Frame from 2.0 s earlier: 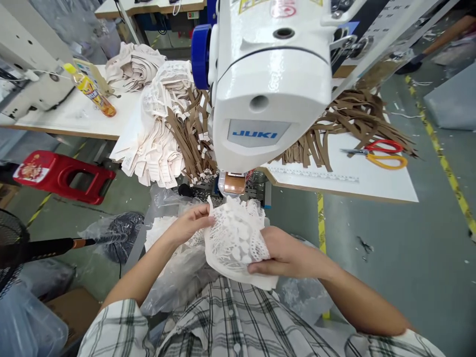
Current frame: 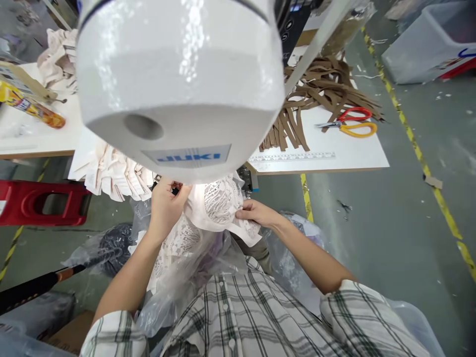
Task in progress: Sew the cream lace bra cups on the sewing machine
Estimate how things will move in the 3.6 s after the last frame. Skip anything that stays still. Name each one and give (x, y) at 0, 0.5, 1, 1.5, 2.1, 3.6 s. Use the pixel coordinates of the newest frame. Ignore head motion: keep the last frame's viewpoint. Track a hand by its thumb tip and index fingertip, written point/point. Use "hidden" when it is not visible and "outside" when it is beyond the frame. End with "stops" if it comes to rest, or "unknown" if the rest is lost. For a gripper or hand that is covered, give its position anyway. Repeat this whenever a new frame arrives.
cream lace bra: (217, 204) (230, 206) (211, 210) (209, 198) (205, 196) (200, 206)
left hand: (189, 183)/(187, 185) (234, 237)/(245, 226) (204, 195)/(189, 208) (197, 178)/(190, 177) (188, 175)/(179, 178) (194, 187)/(190, 196)
right hand: (235, 215)/(231, 218) (253, 226)/(256, 234) (223, 199)/(229, 205) (217, 184)/(222, 186) unknown

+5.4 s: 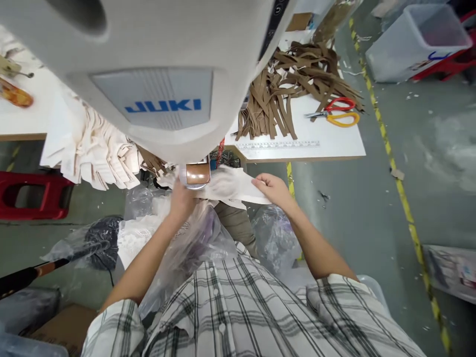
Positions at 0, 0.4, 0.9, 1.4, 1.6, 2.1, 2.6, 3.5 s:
cream lace bra: (223, 185) (214, 193) (218, 194) hidden hidden hidden hidden hidden
cream lace bra: hidden (168, 225) (163, 236) (223, 226) (213, 216) (197, 190) (195, 188) (212, 178)
right hand: (254, 180)/(254, 185) (219, 192)/(218, 179) (171, 278)/(165, 255) (230, 233)/(226, 207) (214, 201)/(219, 201) (198, 166)/(211, 171) (214, 198)/(202, 190) (243, 221)/(241, 231)

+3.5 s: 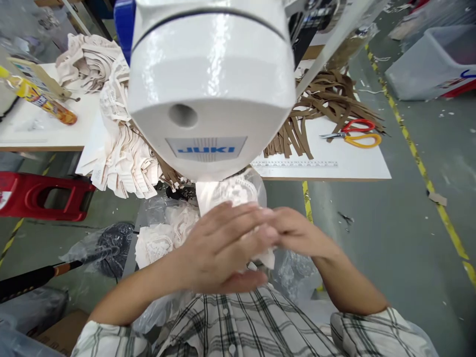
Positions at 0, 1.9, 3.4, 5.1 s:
cream lace bra: (229, 196) (213, 200) (207, 205) (246, 203)
left hand: (254, 263)/(266, 231) (203, 177)/(193, 176) (196, 181)/(193, 182) (244, 226)/(240, 222)
right hand: (259, 241)/(257, 250) (231, 207)/(219, 201) (213, 183)/(237, 187) (298, 224)/(294, 221)

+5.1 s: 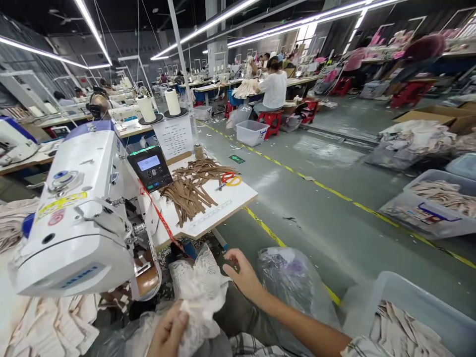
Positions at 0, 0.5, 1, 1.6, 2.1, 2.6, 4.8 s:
cream lace bra: (201, 302) (188, 326) (188, 330) (199, 305) (190, 351) (185, 344) (149, 299)
left hand: (181, 306)/(187, 303) (179, 310)/(182, 313) (177, 312)/(181, 321) (190, 319)/(186, 345) (184, 327)/(180, 347) (182, 328)/(179, 346) unknown
right hand: (219, 272)/(221, 270) (197, 332)/(195, 342) (190, 347)/outside (196, 303)/(188, 321) (177, 221)/(180, 216) (150, 175)/(158, 169) (148, 278)/(159, 273)

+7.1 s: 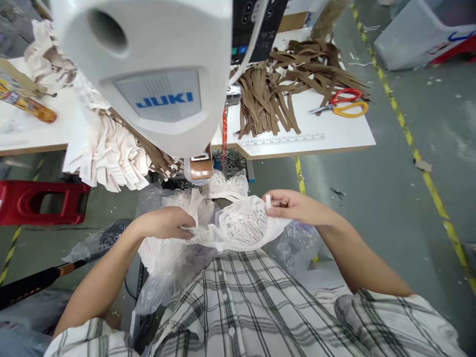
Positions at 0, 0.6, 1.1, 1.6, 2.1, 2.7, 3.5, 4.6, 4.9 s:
cream lace bra: (234, 224) (238, 183) (240, 184) (218, 191) (233, 181) (233, 181) hidden hidden hidden
cream lace bra: hidden hidden hidden (167, 226) (201, 230) (233, 222) (210, 207) (194, 187) (204, 187)
left hand: (192, 232)/(182, 236) (218, 188)/(222, 178) unknown
right hand: (268, 212)/(267, 210) (250, 176)/(255, 179) (254, 177)/(256, 175) (215, 205)/(216, 185) (198, 260)/(212, 242) outside (219, 187)/(236, 197) (214, 204)/(200, 192) (228, 193)/(227, 202)

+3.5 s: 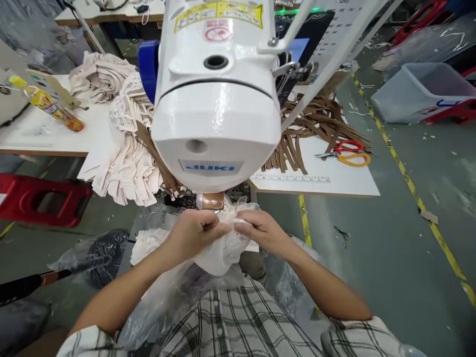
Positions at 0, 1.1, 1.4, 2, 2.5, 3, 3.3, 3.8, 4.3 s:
cream lace bra: (222, 243) (205, 217) (214, 218) (223, 212) (214, 216) (217, 210) (217, 209) (211, 210) (222, 206)
left hand: (227, 225)/(206, 237) (192, 194)/(180, 199) (193, 195)/(181, 200) (243, 262)/(256, 245) (207, 201)/(188, 212) (197, 189)/(188, 190) (201, 186)/(192, 186) (200, 186)/(188, 185) (184, 190)/(183, 192)
right hand: (232, 224)/(247, 235) (222, 236)/(208, 220) (236, 226)/(234, 234) (250, 256)/(248, 265) (224, 204)/(230, 213) (219, 195)/(223, 195) (220, 194)/(225, 193) (233, 209)/(223, 203) (264, 191)/(265, 188)

